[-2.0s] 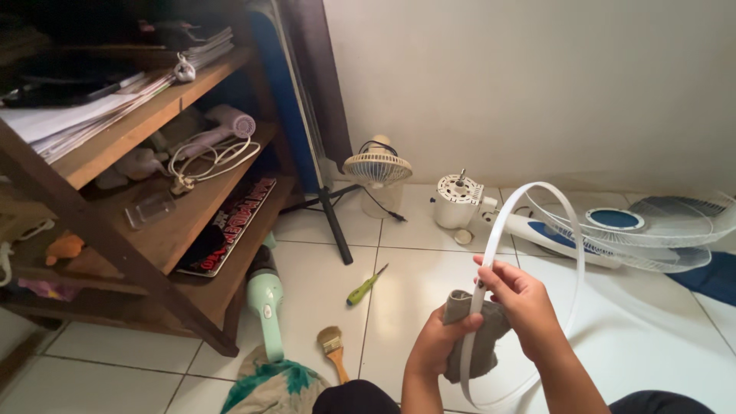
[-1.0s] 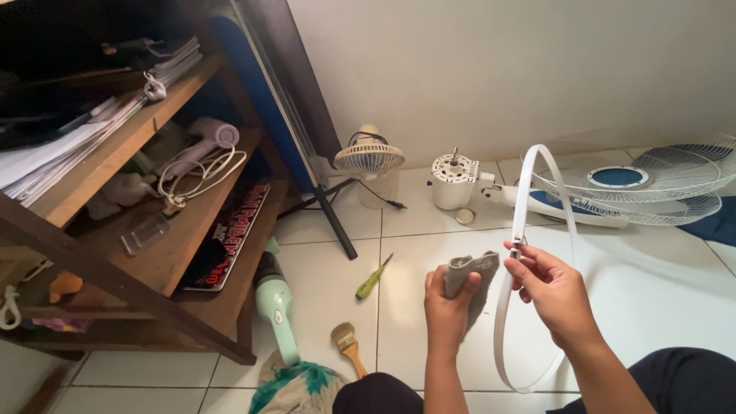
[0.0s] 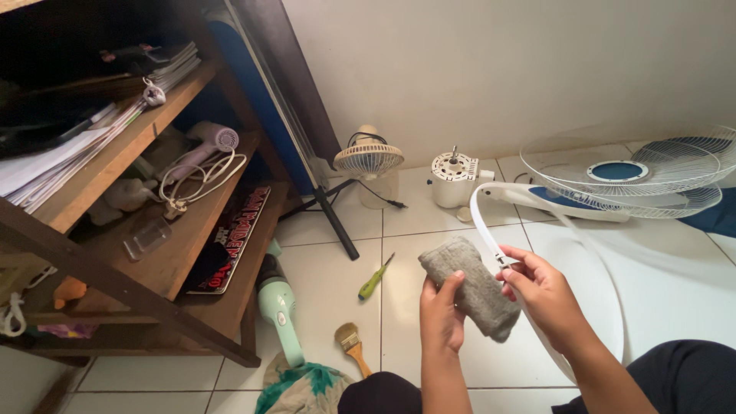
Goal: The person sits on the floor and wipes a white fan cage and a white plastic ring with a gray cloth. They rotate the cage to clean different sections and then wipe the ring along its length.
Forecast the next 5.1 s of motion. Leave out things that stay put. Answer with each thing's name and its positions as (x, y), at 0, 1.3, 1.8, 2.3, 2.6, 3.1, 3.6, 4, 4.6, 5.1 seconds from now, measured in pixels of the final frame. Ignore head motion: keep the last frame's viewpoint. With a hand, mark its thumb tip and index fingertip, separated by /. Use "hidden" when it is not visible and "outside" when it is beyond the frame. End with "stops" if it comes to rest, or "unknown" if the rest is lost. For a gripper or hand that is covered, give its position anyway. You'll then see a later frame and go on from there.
white plastic ring: (495, 248) (467, 265) (467, 269) (453, 272) (458, 274) (457, 275) (452, 277) (474, 278) (476, 274) (482, 279)
left hand: (459, 275)/(452, 258) (446, 269)/(465, 263) (424, 270)/(459, 258) (469, 273)/(465, 255) (477, 275)/(467, 255) (475, 274)/(464, 254) (469, 274)/(459, 257) (457, 272)/(450, 255) (458, 270)/(447, 251) (472, 271)/(460, 256)
right hand: (506, 272)/(497, 249) (501, 282)/(493, 271) (502, 284)/(496, 271) (495, 286)/(486, 273) (494, 286)/(487, 274) (491, 293)/(489, 278) (493, 290)/(489, 278) (504, 288)/(499, 276) (515, 286)/(514, 268) (508, 289)/(499, 273)

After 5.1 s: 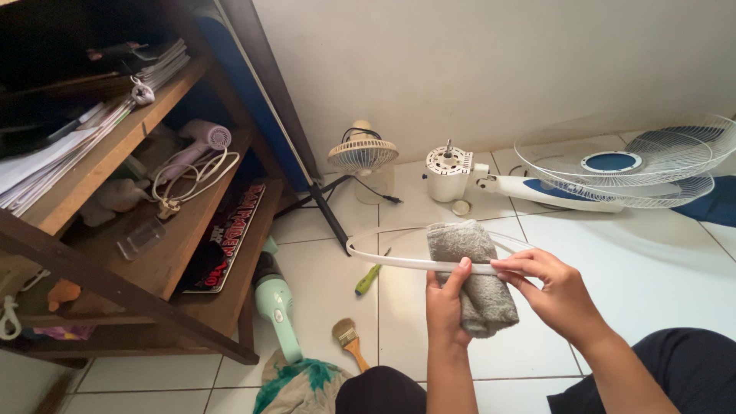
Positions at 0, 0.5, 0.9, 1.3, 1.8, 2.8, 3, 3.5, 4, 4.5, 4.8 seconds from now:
white plastic ring: (477, 269) (470, 269) (467, 267) (480, 270) (462, 268) (481, 271) (486, 271) (480, 267) stops
folded gray cloth: (475, 279) (463, 279) (454, 278) (478, 280) (485, 282) (477, 282) (486, 284) (464, 279) (467, 280) (484, 283) (447, 278)
left hand: (467, 261)/(455, 247) (451, 262)/(445, 247) (441, 262)/(434, 246) (469, 262)/(458, 249) (475, 265)/(466, 252) (466, 264)/(454, 249) (476, 265)/(463, 250) (444, 265)/(445, 248) (445, 261)/(449, 247) (467, 263)/(463, 250) (426, 261)/(428, 247)
right hand: (503, 278)/(494, 263) (514, 278)/(505, 262) (520, 275)/(513, 260) (499, 286)/(495, 269) (500, 281)/(496, 266) (504, 283)/(499, 267) (499, 285)/(496, 267) (513, 279)/(507, 262) (513, 277)/(505, 261) (508, 282)/(498, 266) (520, 281)/(510, 265)

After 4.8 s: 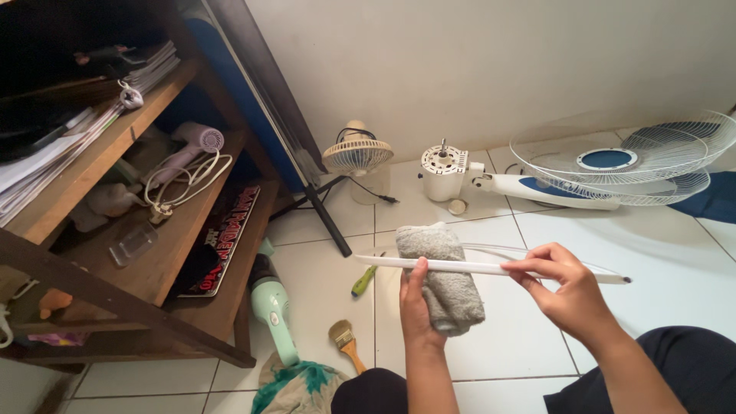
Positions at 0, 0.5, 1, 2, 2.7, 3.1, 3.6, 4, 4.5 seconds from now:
folded gray cloth: (443, 278) (465, 281) (488, 284) (450, 278) (440, 279) (465, 280) (432, 280) (441, 277) (468, 279)
left hand: (422, 261)/(424, 247) (447, 261)/(445, 250) (473, 262)/(469, 249) (427, 259)/(428, 246) (419, 261)/(418, 246) (447, 260)/(443, 248) (410, 264)/(412, 251) (418, 260)/(419, 245) (456, 262)/(449, 244)
right hand: (516, 280)/(505, 264) (520, 278)/(511, 262) (512, 285)/(501, 267) (515, 280)/(501, 267) (507, 279)/(508, 268) (497, 284)/(489, 270) (510, 279)/(503, 266) (503, 282)/(497, 265) (502, 280)/(496, 265)

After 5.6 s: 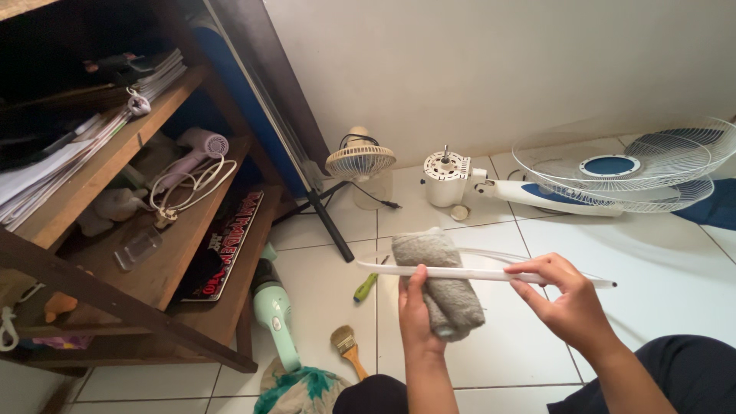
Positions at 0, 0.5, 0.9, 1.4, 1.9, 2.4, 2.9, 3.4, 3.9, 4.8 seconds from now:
white plastic ring: (474, 274) (477, 270) (451, 266) (438, 269) (443, 263) (436, 267) (441, 275) (443, 266) (451, 262) (450, 270)
folded gray cloth: (440, 284) (462, 281) (485, 285) (477, 288) (435, 283) (474, 289) (490, 297) (486, 291) (453, 282) (491, 286)
left hand: (420, 268)/(420, 253) (437, 263)/(439, 249) (470, 263)/(463, 247) (458, 265)/(449, 248) (409, 264)/(406, 248) (456, 266)/(450, 249) (480, 272)/(469, 256) (472, 267)/(463, 249) (427, 262)/(423, 246) (475, 260)/(469, 247)
right hand: (514, 287)/(509, 271) (509, 285)/(505, 265) (505, 278)/(494, 262) (510, 284)/(492, 266) (542, 270)/(529, 260) (520, 282)/(509, 267) (516, 287)/(506, 272) (529, 282)/(512, 268) (542, 277)/(530, 262) (523, 278)/(518, 265)

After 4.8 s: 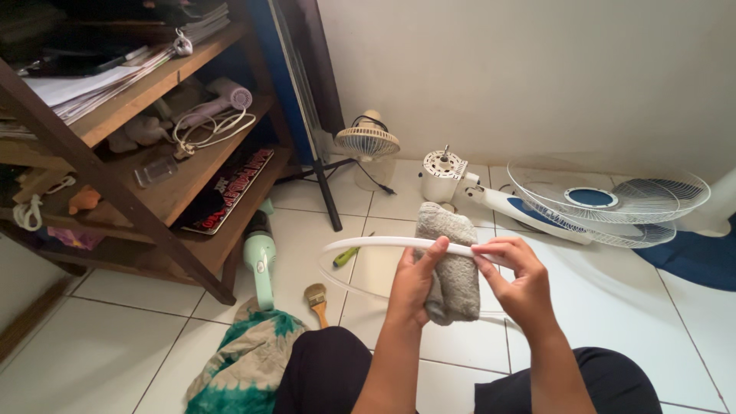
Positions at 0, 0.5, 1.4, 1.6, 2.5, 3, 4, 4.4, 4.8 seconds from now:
white plastic ring: (420, 243) (417, 234) (425, 237) (423, 237) (410, 227) (411, 237) (412, 221) (402, 235) (400, 228)
folded gray cloth: (450, 263) (442, 255) (452, 257) (450, 256) (436, 250) (450, 260) (408, 238) (444, 256) (432, 247)
left hand: (441, 238)/(441, 229) (434, 232)/(432, 220) (446, 235)/(442, 223) (443, 233)/(441, 223) (430, 230)/(424, 218) (450, 241)/(441, 229) (399, 219)/(392, 204) (444, 236)/(434, 223) (424, 227)/(418, 217)

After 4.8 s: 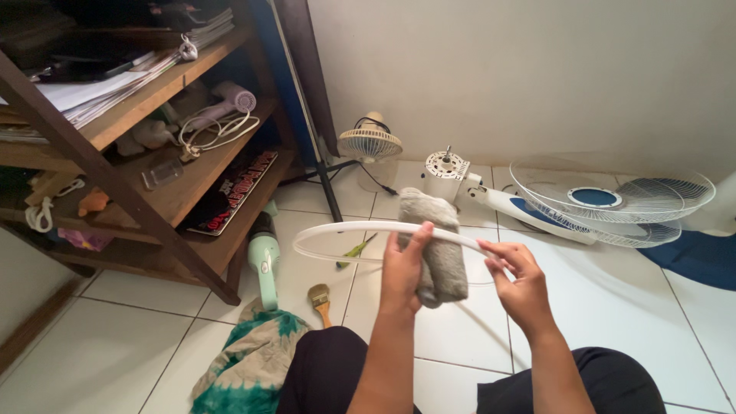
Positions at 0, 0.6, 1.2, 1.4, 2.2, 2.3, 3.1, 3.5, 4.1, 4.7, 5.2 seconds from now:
folded gray cloth: (436, 247) (420, 243) (455, 260) (429, 247) (449, 267) (443, 263) (410, 242) (424, 245) (413, 241) (447, 258) (391, 236)
left hand: (428, 226)/(422, 217) (410, 224)/(403, 212) (452, 238)/(443, 226) (424, 228)/(417, 217) (457, 248)/(448, 238) (445, 243)/(440, 231) (388, 218)/(388, 208) (411, 222)/(406, 213) (402, 220)/(396, 210) (449, 238)/(443, 229) (370, 215)/(368, 205)
right hand: (486, 262)/(480, 243) (479, 263)/(477, 242) (478, 265)/(470, 243) (485, 265)/(478, 245) (475, 269)/(467, 248) (477, 269)/(469, 248) (485, 262)/(488, 242) (478, 262)/(477, 243) (490, 262)/(486, 245) (481, 266)/(476, 249) (497, 262)/(495, 248)

